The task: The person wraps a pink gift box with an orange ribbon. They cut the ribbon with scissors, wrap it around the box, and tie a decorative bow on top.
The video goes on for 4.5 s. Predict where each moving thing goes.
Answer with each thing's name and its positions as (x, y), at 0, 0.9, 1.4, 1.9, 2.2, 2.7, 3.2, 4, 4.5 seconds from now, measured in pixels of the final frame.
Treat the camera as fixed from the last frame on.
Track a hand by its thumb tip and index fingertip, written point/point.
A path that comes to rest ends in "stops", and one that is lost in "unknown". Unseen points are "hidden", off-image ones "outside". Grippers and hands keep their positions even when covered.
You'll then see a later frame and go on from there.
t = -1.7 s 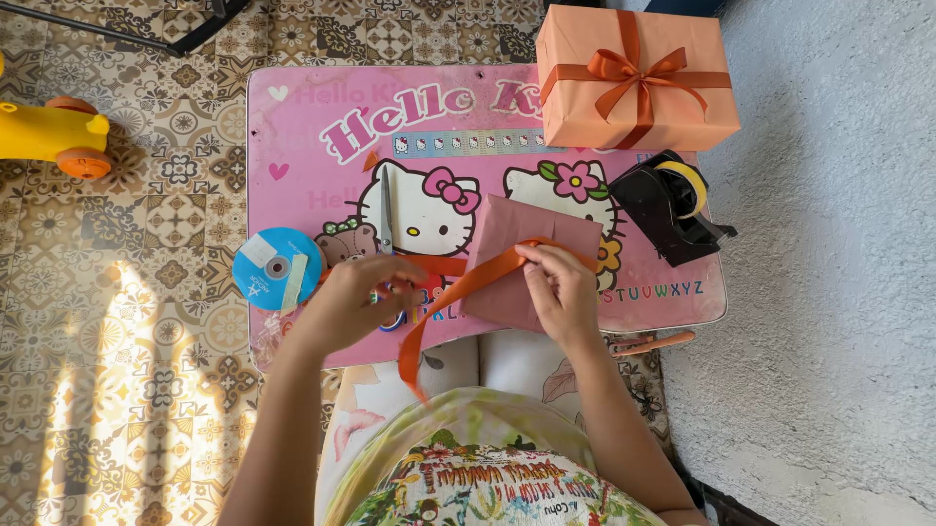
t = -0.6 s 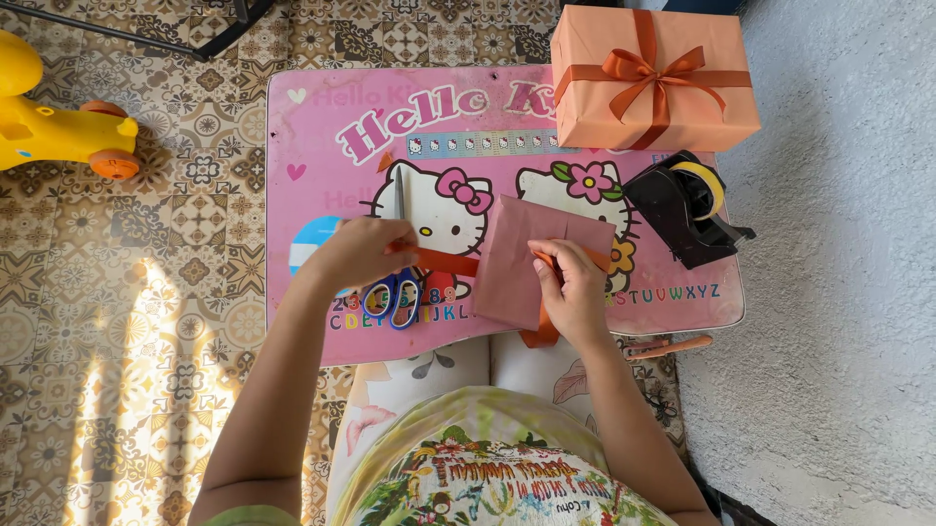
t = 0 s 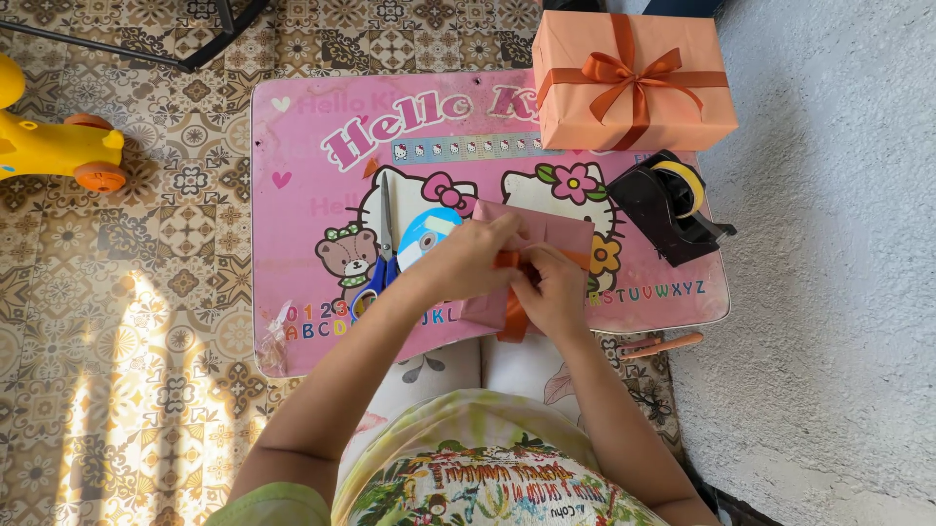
pink wrapped gift box: (529, 266) (536, 266) (549, 263) (551, 269) (544, 272) (547, 271) (540, 280) (655, 143) (535, 205)
orange ribbon: (512, 260) (519, 256) (523, 264) (539, 270) (539, 282) (546, 284) (581, 281) (598, 133) (532, 205)
blue ribbon spool: (431, 240) (440, 236) (434, 235) (484, 143) (496, 147) (497, 158) (498, 168) (458, 284) (496, 317)
left hand: (509, 270)/(515, 237) (453, 264)/(477, 229) (444, 287)/(471, 231) (485, 178)/(501, 160) (505, 176)/(513, 162) (508, 155)/(522, 140) (512, 188)/(522, 170) (462, 276)/(465, 227) (499, 328)/(523, 284)
right hand: (513, 268)/(520, 262) (531, 259)/(535, 247) (551, 263)/(544, 268) (541, 291)/(533, 277) (548, 338)/(537, 290) (548, 332)/(541, 293) (551, 357)/(601, 294) (597, 224)/(699, 180) (514, 264)/(528, 211)

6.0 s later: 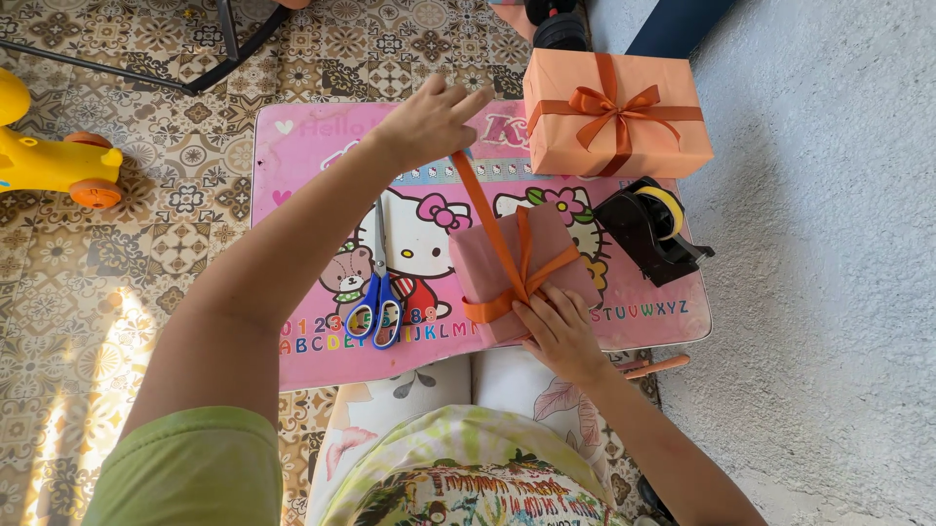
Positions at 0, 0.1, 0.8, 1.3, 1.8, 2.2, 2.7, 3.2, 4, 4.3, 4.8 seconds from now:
pink wrapped gift box: (524, 273) (522, 276) (538, 284) (549, 274) (551, 260) stops
orange ribbon: (522, 289) (522, 293) (543, 299) (552, 289) (540, 275) (540, 275) (540, 275) (540, 275) (535, 275) (528, 273) (528, 273)
blue ribbon spool: hidden hidden hidden (372, 165) (372, 165) (372, 165) (372, 165) (391, 179) (420, 199) (424, 207) (420, 217)
blue-handled scissors: (379, 269) (379, 269) (379, 269) (379, 269) (379, 269) (379, 269) (417, 303) (454, 330) (435, 284) (425, 264) (430, 265)
strip of beige masking tape: hidden hidden hidden (340, 182) (307, 226) (336, 233) stops
left hand: (451, 148)/(446, 144) (440, 159)/(430, 152) (380, 163)/(386, 159) (323, 171)/(324, 155) (297, 241)/(301, 235) (322, 262)/(315, 253) (391, 209)/(407, 193) (413, 201)/(417, 198) (417, 199)/(406, 193) (418, 206)/(402, 200) (415, 231)/(404, 215)
right hand: (523, 339)/(518, 303) (523, 340)/(518, 306) (542, 346)/(545, 312) (556, 342)/(556, 300) (586, 275)/(584, 255) (363, 356)/(352, 313) (439, 348)/(450, 323) (446, 397)/(448, 365) (421, 328)/(430, 308) (412, 304)/(418, 283) (425, 297)/(422, 289)

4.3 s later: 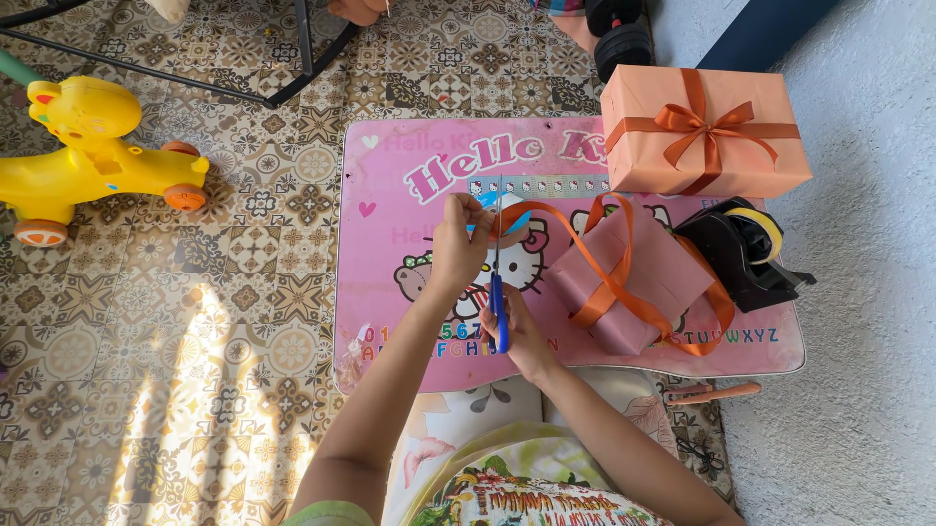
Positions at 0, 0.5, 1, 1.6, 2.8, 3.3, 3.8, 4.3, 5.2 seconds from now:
orange ribbon: (611, 286) (608, 286) (605, 285) (608, 285) (598, 298) (598, 299) (599, 297) (606, 289) (591, 296)
blue-handled scissors: (496, 272) (501, 273) (497, 277) (499, 279) (510, 282) (512, 285) (519, 285) stops
left hand: (490, 215)/(475, 208) (485, 238)/(474, 223) (483, 236)/(465, 229) (485, 238)/(466, 232) (498, 240)/(478, 241) (497, 244)/(479, 242) (503, 260)/(494, 258) (507, 251)/(504, 266) (507, 248)/(502, 253)
right hand: (483, 311)/(485, 290) (496, 305)/(489, 295) (490, 313)/(490, 298) (492, 315)/(491, 303) (502, 311)/(501, 306) (507, 314)/(508, 314) (521, 320)/(524, 322) stops

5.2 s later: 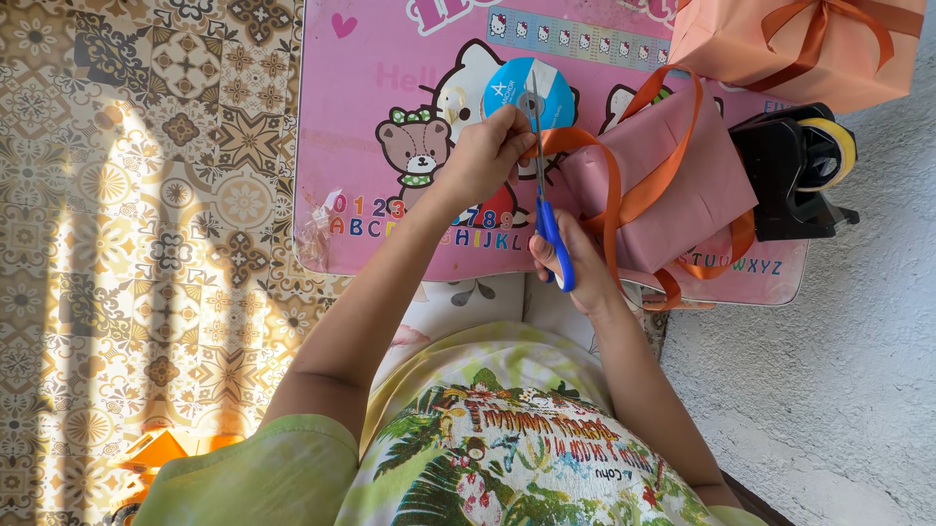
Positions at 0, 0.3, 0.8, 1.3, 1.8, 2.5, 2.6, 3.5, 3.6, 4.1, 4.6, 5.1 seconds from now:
pink wrapped gift box: (658, 180) (658, 180) (658, 180) (658, 180) (658, 180) (658, 180) (658, 180) (658, 180) (658, 180) (658, 180) (658, 180) (629, 181)
orange ribbon: (614, 215) (610, 216) (613, 215) (612, 218) (604, 223) (618, 214) (639, 206) (639, 206) (639, 206) (639, 206) (639, 206) (611, 181)
blue ribbon spool: (529, 101) (529, 101) (529, 101) (529, 101) (529, 101) (529, 101) (529, 101) (529, 109) (552, 109) (821, 103) stops
blue-handled scissors: (541, 193) (537, 189) (541, 189) (537, 191) (534, 192) (532, 190) (531, 190) (546, 180) (537, 186) (496, 185) (457, 183) (457, 183)
left hand: (531, 138)/(522, 143) (530, 137)/(522, 141) (531, 143)/(523, 138) (525, 154)/(513, 129) (523, 155)/(508, 126) (524, 166)/(509, 131) (524, 168)/(511, 132) (481, 147)/(487, 106) (476, 125)/(488, 74) (486, 188)/(499, 167) (573, 284)/(586, 249) (613, 273)/(590, 131)
right hand: (535, 237)/(534, 232) (529, 233)/(531, 224) (537, 233)/(527, 220) (529, 234)/(524, 223) (518, 238)/(522, 222) (519, 242)/(517, 212) (512, 242)/(517, 218) (517, 245)/(519, 201) (511, 248)/(512, 206) (479, 240)/(488, 194) (687, 246)/(688, 236) (672, 209)/(681, 191)

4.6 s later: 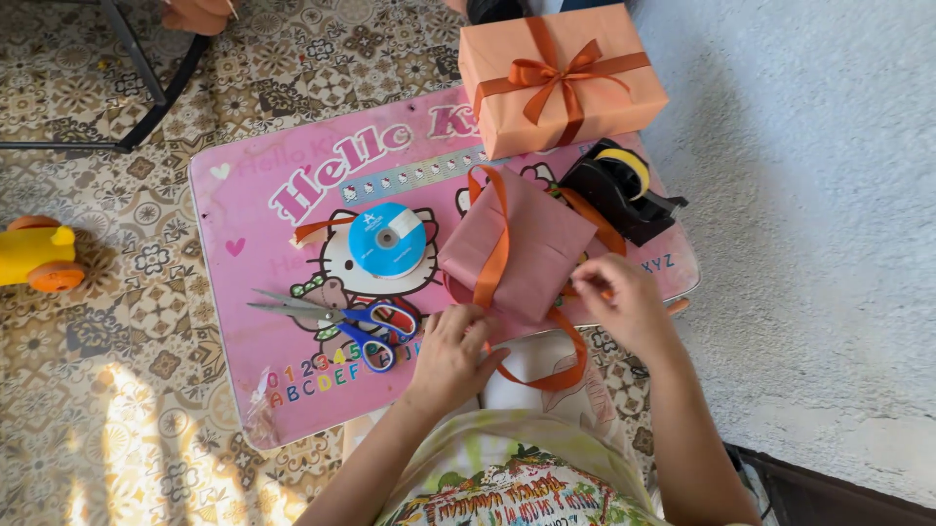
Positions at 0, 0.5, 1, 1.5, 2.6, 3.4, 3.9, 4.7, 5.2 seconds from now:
pink wrapped gift box: (518, 245) (519, 254) (616, 228) (619, 231) (492, 268) stops
orange ribbon: (493, 270) (489, 265) (439, 271) (426, 221) (701, 169) (579, 155) (581, 221) (461, 236) (494, 244)
blue ribbon spool: (388, 238) (388, 238) (388, 238) (386, 231) hidden (332, 210) stops
left hand: (505, 352)/(498, 322) (537, 330)/(459, 237) (262, 198)/(289, 200) (413, 265)/(415, 209) (633, 201)/(773, 179) (298, 147)/(334, 141) (267, 167)/(287, 156) (452, 204)/(492, 177) (446, 154)/(471, 128)
right hand: (581, 286)/(580, 277) (570, 258)/(581, 237) (657, 256)/(696, 238) (666, 262)/(673, 237) (623, 203)/(618, 113) (826, 171)/(832, 189) (864, 275)/(848, 296) (490, 242)/(468, 241) (520, 305)/(515, 318)

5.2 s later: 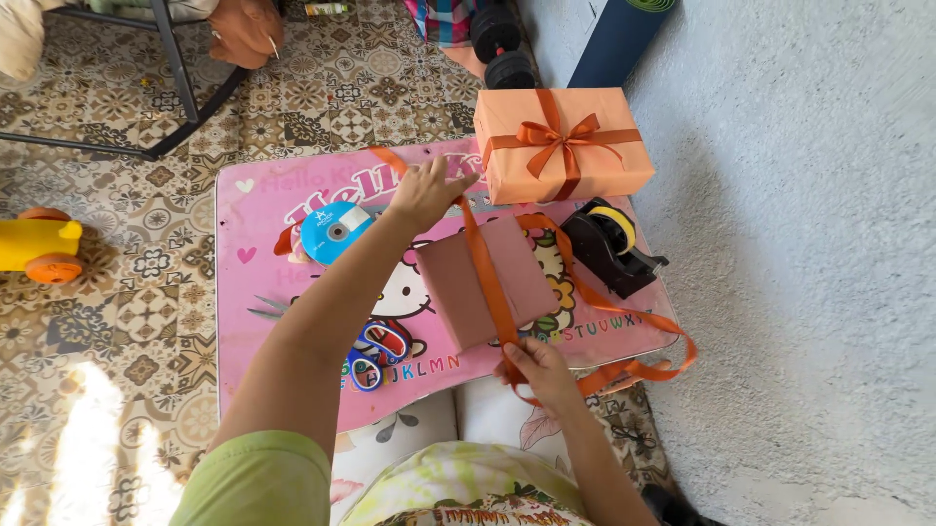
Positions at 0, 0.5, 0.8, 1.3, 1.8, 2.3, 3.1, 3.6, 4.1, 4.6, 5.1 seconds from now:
pink wrapped gift box: (484, 282) (500, 283) (492, 290) (490, 294) (469, 351) (461, 403) (457, 337) (464, 320) stops
orange ribbon: (488, 282) (504, 291) (500, 293) (498, 297) (474, 344) (466, 381) (470, 321) (474, 323) (474, 313) (478, 312) (467, 311)
left hand: (451, 195)/(477, 173) (476, 258)/(445, 256) (489, 254)/(464, 257) (476, 252)/(476, 245) (474, 286)/(489, 272) (480, 353)/(494, 330) (465, 297)/(475, 280) (467, 286)/(465, 270) (469, 254)/(452, 262) (463, 240)/(462, 241) (487, 304)/(471, 250)
right hand: (509, 343)/(503, 355) (531, 344)/(531, 353) (528, 344)/(527, 350) (527, 344)/(526, 332) (520, 403)/(515, 402) (524, 322)/(516, 315) (464, 348)/(478, 344) (479, 395)/(500, 389) (479, 397)/(489, 390) (493, 374)/(493, 375) (442, 392)/(454, 382)

